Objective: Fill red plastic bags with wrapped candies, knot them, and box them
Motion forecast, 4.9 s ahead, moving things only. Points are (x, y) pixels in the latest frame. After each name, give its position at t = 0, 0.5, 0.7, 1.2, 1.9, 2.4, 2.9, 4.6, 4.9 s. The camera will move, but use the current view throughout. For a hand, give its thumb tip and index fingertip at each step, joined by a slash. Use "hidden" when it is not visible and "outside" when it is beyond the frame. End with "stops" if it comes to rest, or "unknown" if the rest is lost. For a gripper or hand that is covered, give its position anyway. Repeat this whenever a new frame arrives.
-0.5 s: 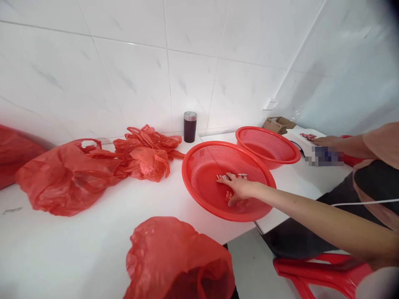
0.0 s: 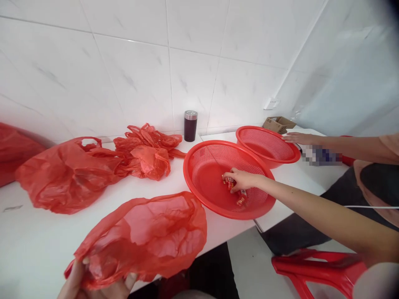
red plastic bag: hidden (160, 246) (163, 250) (153, 250) (142, 255) (143, 255) (141, 257) (138, 265) (127, 269)
handful of wrapped candies: (229, 182) (231, 173) (225, 161) (156, 234) stops
handful of wrapped candies: (241, 200) (241, 200) (241, 200) (230, 185) (223, 174) (209, 192) hidden (196, 164) (136, 240)
right hand: (232, 193)/(223, 180) (232, 178)/(228, 175) (221, 168)/(218, 165) (173, 209)/(165, 200) (226, 179)/(225, 178) (212, 196)/(209, 195) (207, 199)/(206, 199) (200, 168)/(202, 165) (155, 241)/(155, 222)

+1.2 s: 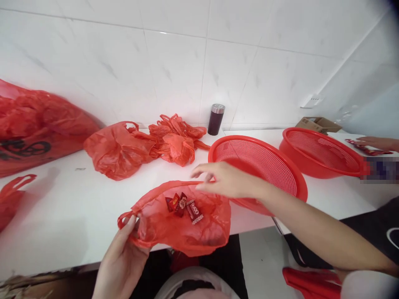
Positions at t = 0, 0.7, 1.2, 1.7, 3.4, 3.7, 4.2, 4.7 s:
red plastic bag: (181, 219) (173, 219) (174, 220) (172, 221) (171, 226) (165, 225) (174, 225) (169, 230)
handful of wrapped candies: (257, 176) (248, 168) (230, 183) hidden (221, 154) (175, 203) hidden hidden
left hand: (138, 219)/(139, 210) (117, 232)/(119, 234) (121, 234)/(123, 233) (119, 236)/(121, 235) (123, 243)/(120, 217) (120, 235)/(120, 209) (86, 231)/(86, 227) (62, 217)/(73, 216)
right hand: (201, 188)/(194, 180) (249, 174)/(247, 172) (232, 188)/(228, 186) (227, 189)/(226, 189) (223, 160)/(225, 157) (185, 211)/(184, 197) (222, 192)/(218, 199) (222, 169)/(223, 175)

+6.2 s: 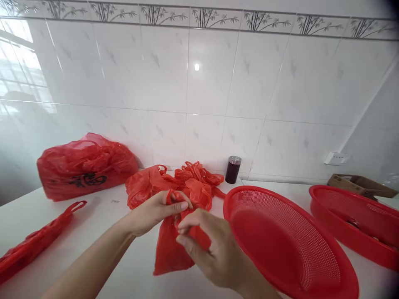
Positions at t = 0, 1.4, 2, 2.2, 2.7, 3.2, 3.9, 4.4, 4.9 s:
red plastic bag: (176, 243) (182, 247) (180, 244) (184, 245) (155, 244) (58, 239) (89, 223) stops
red plastic bag: (198, 193) (198, 193) (198, 193) (198, 193) (198, 193) (198, 193) (199, 194) (201, 194) (233, 195)
left hand: (190, 204)/(190, 212) (176, 219)/(175, 226) (156, 224)/(151, 233) (155, 215)/(155, 219) (152, 237)/(156, 236) (88, 212)/(79, 204) (197, 204)/(194, 186) (186, 205)/(188, 206) (199, 169)/(197, 161)
right hand: (190, 223)/(187, 224) (194, 240)/(197, 236) (210, 252)/(213, 255) (212, 248)/(217, 248) (216, 245)/(221, 240) (213, 246)/(217, 243) (226, 237)/(226, 225) (222, 194)/(218, 196) (265, 203)/(260, 202)

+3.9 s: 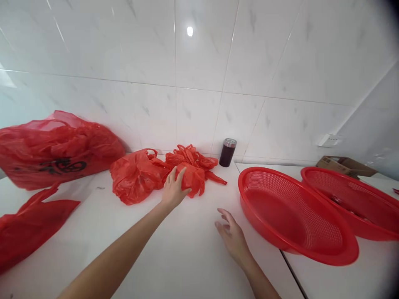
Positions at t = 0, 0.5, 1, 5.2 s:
red plastic bag: (190, 179) (193, 179) (226, 179) hidden
left hand: (188, 189)/(185, 171) (177, 190)/(179, 191) (190, 153)/(187, 144) unknown
right hand: (218, 221)/(218, 208) (215, 179)/(211, 181) (261, 189)/(255, 187) (298, 228)/(292, 223)

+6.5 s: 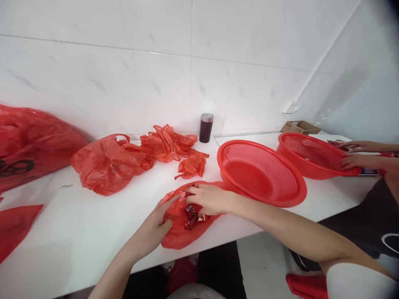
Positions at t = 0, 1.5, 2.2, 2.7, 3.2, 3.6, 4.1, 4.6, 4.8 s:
red plastic bag: (187, 218) (169, 207) (158, 198) (147, 201) (150, 218) (158, 219) (167, 218) (162, 219) (164, 223)
left hand: (167, 221)/(182, 194) (97, 177)/(100, 188) (148, 148)/(151, 164) (133, 189)/(143, 189) (125, 203)/(138, 205) (128, 196)/(133, 206) (147, 199)/(148, 203) (137, 208)/(134, 222) (137, 212)/(133, 226)
right hand: (201, 210)/(185, 214) (201, 133)/(203, 126) (149, 151)/(140, 145) (144, 164)/(135, 162) (172, 177)/(178, 187) (164, 193)/(175, 191) (173, 192)/(178, 195) (181, 189)/(183, 193) (181, 187)/(187, 192)

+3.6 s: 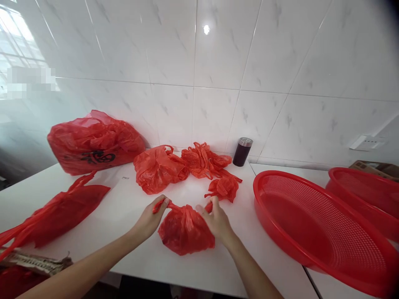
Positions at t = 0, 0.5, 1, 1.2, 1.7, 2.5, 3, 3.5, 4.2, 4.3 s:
red plastic bag: (186, 231) (191, 233) (188, 233) (190, 238) (194, 242) (91, 209) stops
red plastic bag: (224, 187) (224, 187) (224, 187) (224, 187) (224, 187) (219, 187) (211, 197) (204, 200) (210, 203) (206, 206)
left hand: (168, 199)/(169, 209) (179, 207)/(179, 211) (170, 213)/(166, 225) (170, 216)/(164, 229) (195, 226)/(195, 219) (138, 203)/(138, 199) (210, 205)/(208, 192) (177, 194)/(175, 195) (193, 205)/(196, 196) (184, 207)/(188, 204)
right hand: (198, 207)/(207, 208) (202, 208)/(206, 213) (211, 207)/(212, 213) (211, 205)/(216, 213) (210, 205)/(217, 213) (225, 195)/(224, 191) (221, 202)/(220, 201) (237, 186)/(244, 189) (234, 198)/(239, 181) (248, 198)/(257, 180)

